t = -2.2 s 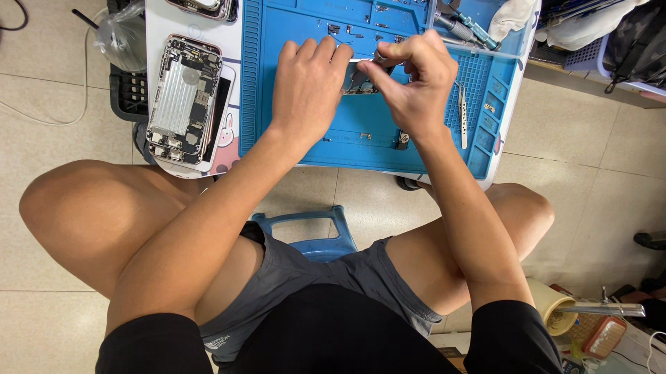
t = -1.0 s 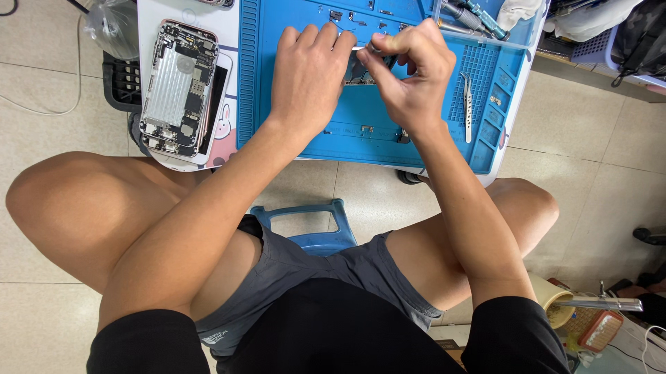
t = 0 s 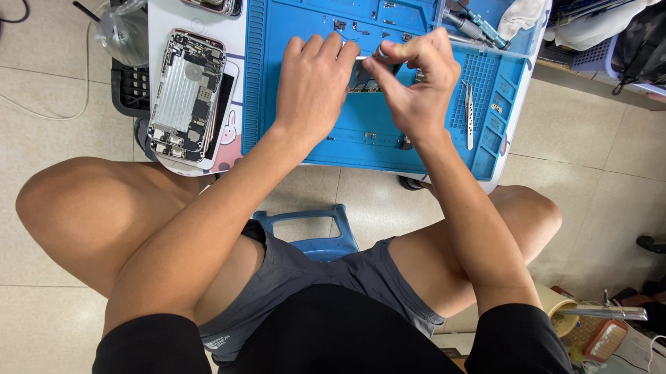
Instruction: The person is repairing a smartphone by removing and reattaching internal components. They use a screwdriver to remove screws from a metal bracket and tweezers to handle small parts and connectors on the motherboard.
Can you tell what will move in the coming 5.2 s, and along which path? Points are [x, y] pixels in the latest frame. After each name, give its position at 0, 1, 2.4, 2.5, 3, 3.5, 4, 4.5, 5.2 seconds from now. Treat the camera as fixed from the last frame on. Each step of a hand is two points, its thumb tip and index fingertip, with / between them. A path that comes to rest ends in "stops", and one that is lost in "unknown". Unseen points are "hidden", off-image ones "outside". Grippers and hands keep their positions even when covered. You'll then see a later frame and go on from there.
open silver phone housing: [341, 74] [346, 75] [351, 64] [363, 62] [403, 100] [392, 103] [368, 74] [372, 77] [382, 84]
silver precision screwdriver: [385, 55] [433, 50] [499, 11] [498, 14] [500, 14] [500, 14] [500, 14] [500, 14] hidden
left hand: [337, 73]/[346, 57] [335, 75]/[346, 59] [374, 68]/[356, 62] [385, 59]/[362, 60] [412, 84]/[407, 85] [402, 77]/[393, 87] [388, 64]/[379, 49] [404, 102]/[377, 54] [396, 105]/[385, 67]
right hand: [366, 57]/[386, 57] [446, 32]/outside [510, 28]/[513, 15] [511, 28]/[512, 18] [454, 94]/[427, 87] [447, 89]/[419, 84] [414, 109]/[413, 107] [407, 112]/[404, 106] [400, 116]/[401, 115]

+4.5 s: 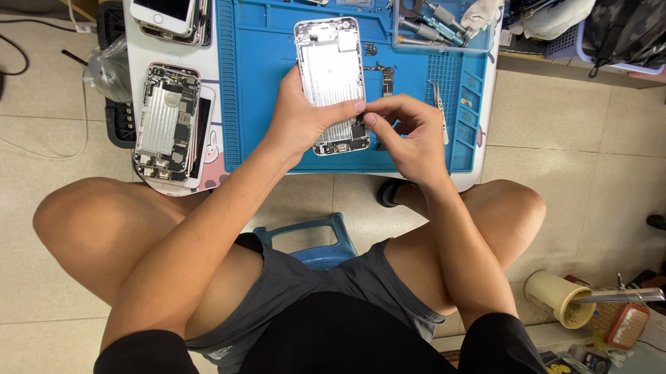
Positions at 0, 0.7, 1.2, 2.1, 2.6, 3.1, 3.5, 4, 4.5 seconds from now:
open silver phone housing: [332, 86] [343, 92] [343, 91] [336, 77] [313, 102] [316, 106] [322, 105] [326, 102] [328, 101]
left hand: [364, 106]/[336, 65] [360, 109]/[347, 76] [360, 114]/[349, 78] [293, 58]/[257, 22] [306, 97]/[307, 78] [305, 91]/[309, 82] [330, 97]/[330, 83] [355, 110]/[357, 101] [356, 106]/[361, 97]
right hand: [367, 114]/[364, 109] [361, 119]/[361, 117] [369, 115]/[363, 107] [388, 79]/[379, 78] [354, 75]/[350, 76] [355, 80]/[354, 81] [439, 97]/[436, 99] [416, 128]/[417, 128] [397, 135]/[400, 137]

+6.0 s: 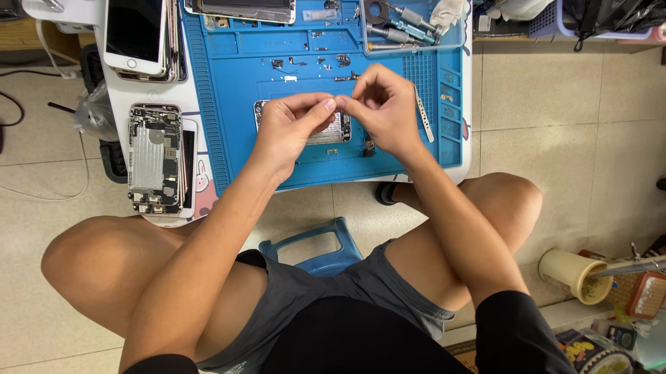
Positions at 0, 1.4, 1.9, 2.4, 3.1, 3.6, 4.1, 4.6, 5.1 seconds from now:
silver precision screwdriver: [412, 18] [429, 87] [416, 87] [410, 88] [385, 90] stops
left hand: [332, 104]/[335, 96] [331, 104]/[331, 100] [339, 105]/[339, 98] [347, 110]/[343, 102] [340, 104]/[339, 99] stops
right hand: [336, 97]/[356, 100] [421, 92]/[422, 81] [400, 94]/[402, 89] [391, 86]/[391, 82] [364, 93]/[368, 87] stops

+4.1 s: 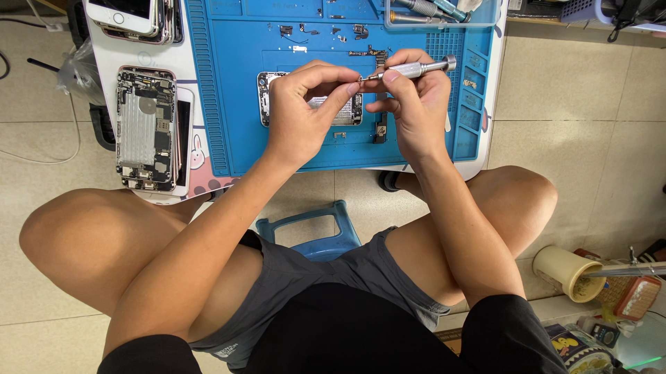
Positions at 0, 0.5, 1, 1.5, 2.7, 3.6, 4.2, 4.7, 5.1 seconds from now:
silver precision screwdriver: [409, 71] [409, 71] [408, 71] [407, 71] [407, 72] [400, 72] [399, 70] [399, 62] [385, 62]
left hand: [357, 84]/[360, 78] [359, 85]/[361, 79] [359, 86]/[361, 78] [358, 86]/[357, 74] [358, 86]/[354, 73] [355, 85]/[349, 64] [355, 87]/[346, 61] [344, 113]/[339, 74] [339, 116]/[337, 82]
right hand: [386, 71]/[388, 65] [387, 71]/[388, 66] [385, 71]/[388, 66] [385, 73]/[387, 67] [382, 73]/[387, 66] [377, 72]/[380, 67] [379, 72]/[380, 66] [373, 65]/[380, 59] [363, 70]/[367, 67]

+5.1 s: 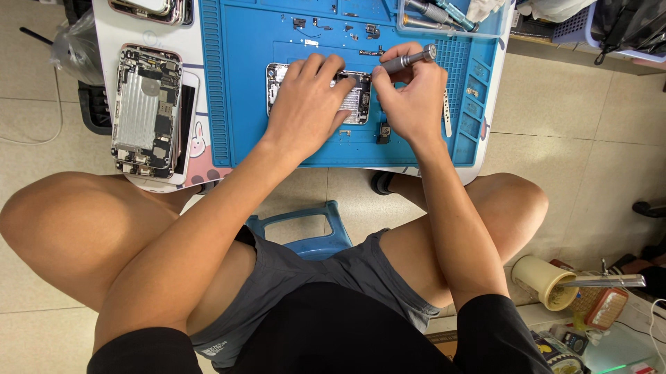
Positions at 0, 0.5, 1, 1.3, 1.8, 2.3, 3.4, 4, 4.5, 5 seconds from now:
silver precision screwdriver: [401, 62] [396, 63] [392, 64] [391, 63] [390, 63] [385, 64] [372, 67] stops
right hand: [378, 69]/[382, 66] [375, 70]/[377, 65] [371, 72]/[372, 65] [372, 71]/[372, 65] [371, 72]/[370, 66] [364, 71]/[365, 63] [383, 54]/[372, 45] [373, 45]/[375, 40] [382, 48]/[375, 45] [369, 49]/[372, 49]

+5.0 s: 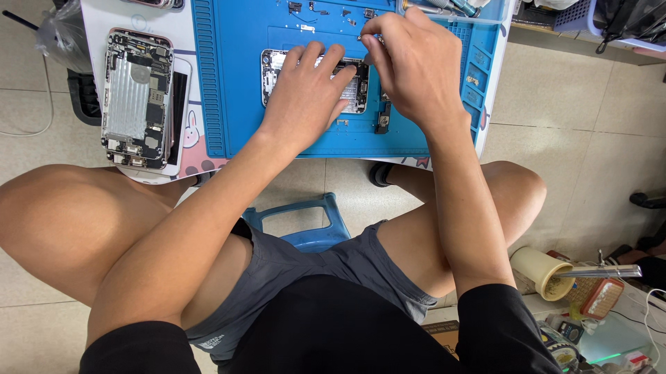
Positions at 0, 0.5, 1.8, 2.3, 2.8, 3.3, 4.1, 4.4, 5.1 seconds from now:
silver precision screwdriver: [370, 56] [371, 56] [454, 94] [472, 117] [446, 130] [448, 129] [486, 119] [490, 120] [477, 53]
left hand: [344, 102]/[347, 66] [344, 102]/[348, 65] [345, 100]/[355, 64] [346, 98]/[358, 63] [345, 100]/[358, 66] [348, 102]/[356, 67] [397, 132]/[390, 136] [403, 133]/[399, 125] [341, 50]/[351, 56]
right hand: [368, 35]/[371, 35] [374, 32]/[376, 28] [437, 89]/[451, 80] [452, 106]/[451, 109] [423, 122]/[424, 126] [425, 120]/[426, 123] [467, 105]/[464, 109] [469, 103]/[467, 108] [448, 45]/[437, 47]

